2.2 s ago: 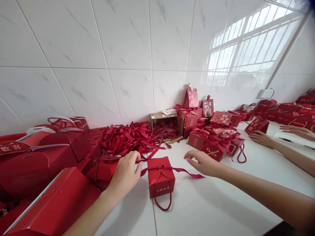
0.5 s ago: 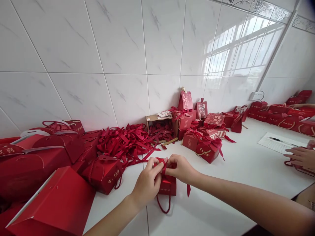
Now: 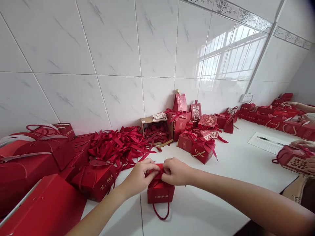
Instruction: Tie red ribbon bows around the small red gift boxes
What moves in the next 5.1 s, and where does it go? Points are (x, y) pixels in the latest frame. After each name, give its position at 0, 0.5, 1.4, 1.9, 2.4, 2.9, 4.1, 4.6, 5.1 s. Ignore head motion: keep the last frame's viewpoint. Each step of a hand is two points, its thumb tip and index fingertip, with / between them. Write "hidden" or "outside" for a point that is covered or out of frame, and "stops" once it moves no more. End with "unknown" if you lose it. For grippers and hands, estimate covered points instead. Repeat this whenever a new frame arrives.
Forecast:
small red gift box with cord handle: (161, 187) (158, 185) (154, 184) (177, 152) (230, 144) (220, 143) stops
red ribbon: (160, 172) (158, 173) (158, 173) (173, 143) (225, 138) (225, 136) stops
small red gift box with cord handle: (96, 180) (96, 180) (96, 180) (96, 180) (96, 180) (96, 180) (92, 183) (91, 187) (95, 182)
left hand: (157, 170)/(161, 174) (149, 168)/(145, 173) (146, 171)/(146, 169) (140, 177)/(141, 175) (143, 179)/(143, 175) (145, 186)/(145, 181) (127, 172)/(130, 170) (99, 166)/(95, 167) (106, 175)/(92, 167)
right hand: (164, 177)/(170, 176) (173, 175)/(177, 179) (169, 177)/(166, 162) (186, 155)/(179, 136) (217, 121)/(217, 119) (170, 148)/(169, 147) unknown

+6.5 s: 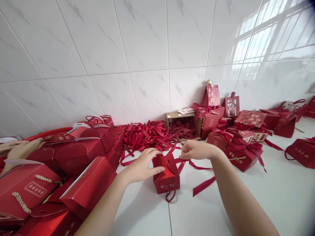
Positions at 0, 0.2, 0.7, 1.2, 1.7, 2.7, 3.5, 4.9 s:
small red gift box with cord handle: (166, 175) (167, 175) (167, 175) (166, 175) (165, 174) (166, 174) (168, 176) (166, 168)
red ribbon: (199, 168) (199, 167) (194, 167) (192, 166) (187, 168) (183, 169) (177, 171) (165, 155)
left hand: (164, 169)/(163, 154) (166, 172)/(167, 159) (168, 161)/(168, 164) (167, 156)/(167, 162) (162, 148)/(164, 154) unknown
right hand: (181, 158)/(192, 156) (180, 158)/(190, 154) (177, 159)/(186, 157) (175, 161)/(184, 161) (166, 153)/(162, 153) (165, 155)/(174, 158) (161, 158)/(168, 161) (180, 152)/(186, 154)

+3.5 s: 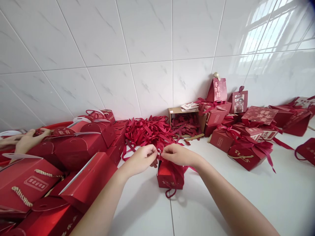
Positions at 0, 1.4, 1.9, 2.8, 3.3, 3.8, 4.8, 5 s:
small red gift box with cord handle: (170, 174) (168, 166) (168, 166) (166, 167) (167, 167) (167, 168) (162, 184) (161, 180)
red ribbon: (180, 169) (167, 152) (168, 153) (172, 149) (172, 148) (172, 150) (170, 162) (169, 162)
left hand: (160, 151)/(157, 157) (145, 155)/(146, 157) (147, 173)/(146, 173) (148, 136)/(150, 140) (142, 131)/(148, 137) (131, 125)/(136, 123) (119, 122)/(125, 120) (117, 121)/(124, 121)
right hand: (163, 155)/(170, 158) (183, 149)/(189, 151) (187, 149)/(188, 149) (184, 123)/(178, 125) (203, 112)/(193, 123) (198, 117)/(193, 121) (204, 116)/(205, 113) (207, 114)/(208, 117)

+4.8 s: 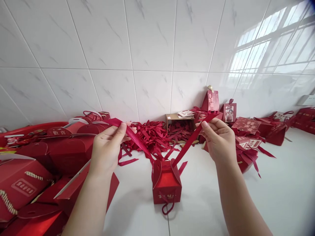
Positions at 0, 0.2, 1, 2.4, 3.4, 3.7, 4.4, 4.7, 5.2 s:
small red gift box with cord handle: (166, 184) (166, 180) (164, 178) (164, 178) (165, 178) (165, 178) (164, 177) (165, 176) (164, 168)
red ribbon: (172, 164) (173, 163) (164, 154) (164, 167) (164, 167) (163, 167) (164, 168) (162, 165) (161, 152)
left hand: (127, 125)/(131, 123) (125, 124)/(130, 124) (163, 149)/(161, 132) (150, 164)/(148, 165) (159, 169)/(153, 173) (160, 169)/(154, 173) (149, 181)/(147, 184) (154, 167)/(158, 172) (156, 153)/(157, 149)
right hand: (203, 123)/(203, 121) (206, 122)/(206, 124) (168, 148)/(162, 148) (179, 156)/(183, 161) (167, 175)/(172, 168) (166, 173)/(175, 168) (181, 169)/(189, 170) (171, 154)/(170, 159) (173, 145)/(171, 151)

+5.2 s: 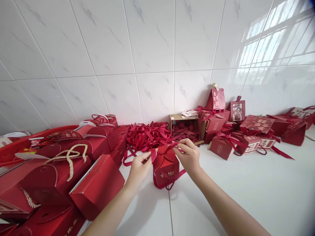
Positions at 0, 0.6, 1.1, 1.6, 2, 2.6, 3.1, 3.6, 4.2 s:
small red gift box with cord handle: (165, 168) (164, 179) (160, 184) (160, 183) (164, 192) (166, 195) (164, 198) (167, 197) (165, 198)
red ribbon: (163, 152) (161, 162) (159, 166) (160, 170) (163, 175) (164, 182) (163, 181) (162, 179) (158, 184)
left hand: (158, 153)/(159, 149) (156, 167)/(163, 165) (158, 171)/(163, 173) (152, 168)/(150, 172) (158, 176)/(153, 182) (152, 176)/(148, 183) (153, 177)/(149, 179) (158, 178)/(158, 185) (155, 185)/(156, 194)
right hand: (175, 146)/(173, 152) (161, 167)/(162, 167) (162, 172)/(167, 169) (173, 172)/(176, 170) (171, 170)/(173, 170) (183, 185)/(184, 188) (181, 182)/(190, 184) (164, 186)/(164, 169) (164, 181)/(163, 179)

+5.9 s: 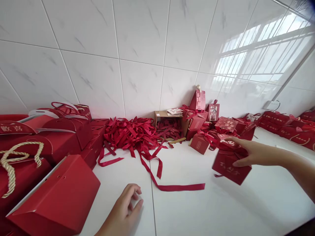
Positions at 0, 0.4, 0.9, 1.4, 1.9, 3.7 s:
small red gift box with cord handle: (231, 164) (244, 149) stops
red ribbon: (230, 148) (248, 143) stops
plain red tapered gift box: (59, 197) (59, 197) (59, 197) (57, 205) (132, 168) (117, 134)
red ribbon: (165, 187) (164, 189) (161, 198) stops
left hand: (141, 199)/(141, 197) (140, 200)/(141, 198) (125, 205)/(132, 204) (42, 225)/(25, 222) (107, 170)/(108, 165) (100, 105)/(96, 110)
right hand: (231, 158)/(223, 139) (201, 191)/(195, 180) (171, 183)/(169, 187) (191, 202)/(177, 184) (171, 159)/(170, 124) (171, 110)/(176, 111)

